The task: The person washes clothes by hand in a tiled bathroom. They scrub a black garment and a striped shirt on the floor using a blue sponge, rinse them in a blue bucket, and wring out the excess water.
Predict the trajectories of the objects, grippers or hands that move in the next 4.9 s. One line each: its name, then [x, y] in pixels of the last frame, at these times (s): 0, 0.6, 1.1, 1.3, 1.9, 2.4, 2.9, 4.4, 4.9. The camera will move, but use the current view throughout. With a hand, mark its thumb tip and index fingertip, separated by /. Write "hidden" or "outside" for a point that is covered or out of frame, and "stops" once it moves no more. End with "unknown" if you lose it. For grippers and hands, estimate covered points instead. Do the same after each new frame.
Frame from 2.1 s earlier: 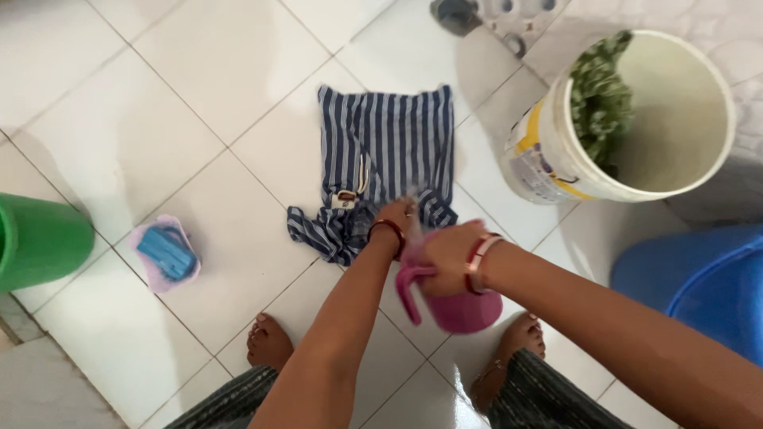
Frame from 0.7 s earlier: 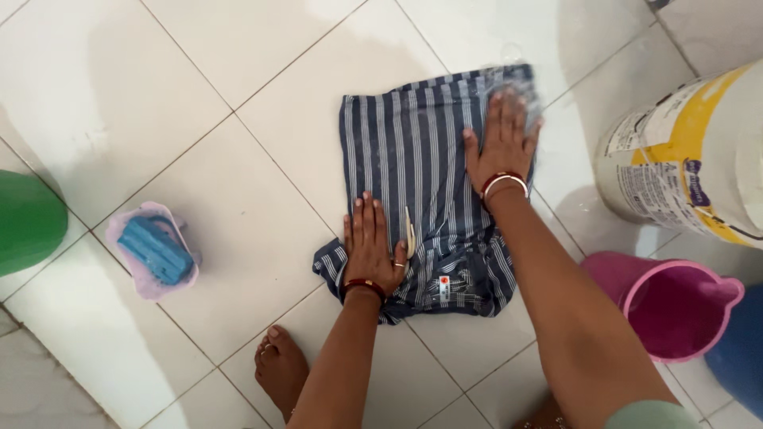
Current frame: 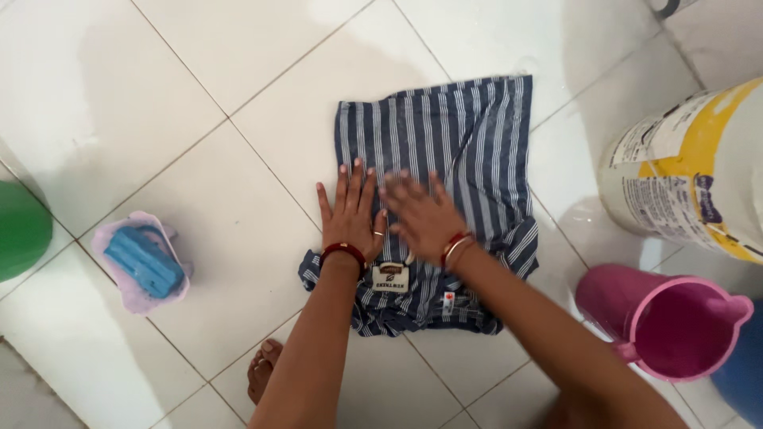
navy striped shirt: [429, 203] [422, 253] [423, 255] [422, 236] [424, 209] [429, 209] [427, 206] [432, 213] [431, 213]
left hand: [381, 209]/[367, 172] [383, 240]/[356, 209] [379, 240]/[358, 198] [378, 236]/[358, 192] stops
right hand: [401, 214]/[399, 171] [387, 213]/[403, 209] [395, 213]/[403, 205] [453, 129]/[460, 127] [427, 131]/[446, 88] [414, 145]/[428, 114] [403, 149]/[411, 109] [414, 198]/[423, 153] [421, 218]/[439, 175]

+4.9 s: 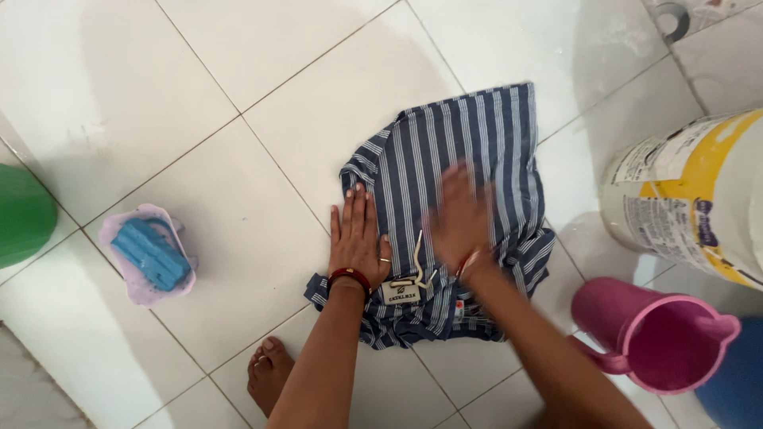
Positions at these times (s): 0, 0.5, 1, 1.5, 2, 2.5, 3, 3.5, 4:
navy striped shirt: [439, 220] [446, 198] [455, 175] stops
left hand: [383, 238]/[366, 194] [385, 215]/[367, 175] [411, 248]/[403, 208] [406, 245]/[402, 209] stops
right hand: [428, 224]/[447, 182] [429, 227]/[421, 188] [418, 243]/[427, 203] [433, 250]/[436, 208] [467, 239]/[472, 208] [452, 254]/[471, 212] [470, 241]/[490, 197] [574, 212]/[572, 205] [502, 258]/[507, 249]

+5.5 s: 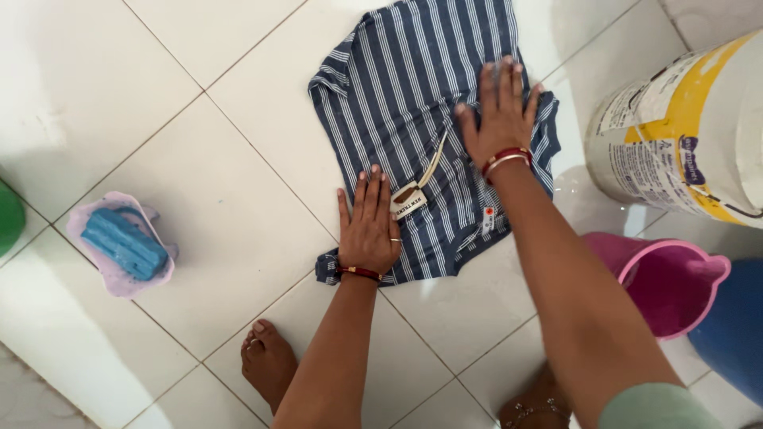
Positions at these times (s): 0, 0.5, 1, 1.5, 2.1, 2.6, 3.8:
navy striped shirt: [429, 137] [430, 134] [418, 170] [433, 148] [434, 154] [429, 144] [445, 172]
left hand: [389, 214]/[384, 175] [390, 212]/[384, 173] [392, 182]/[392, 175] [391, 114]/[401, 109] [421, 116]/[408, 109] [421, 111]/[409, 96] [428, 140]/[422, 132]
right hand: [455, 108]/[482, 68] [439, 124]/[459, 77] [447, 139]/[444, 155] [481, 103]/[492, 98] [447, 114]/[462, 108] [448, 111]/[455, 111] [459, 145]/[462, 144]

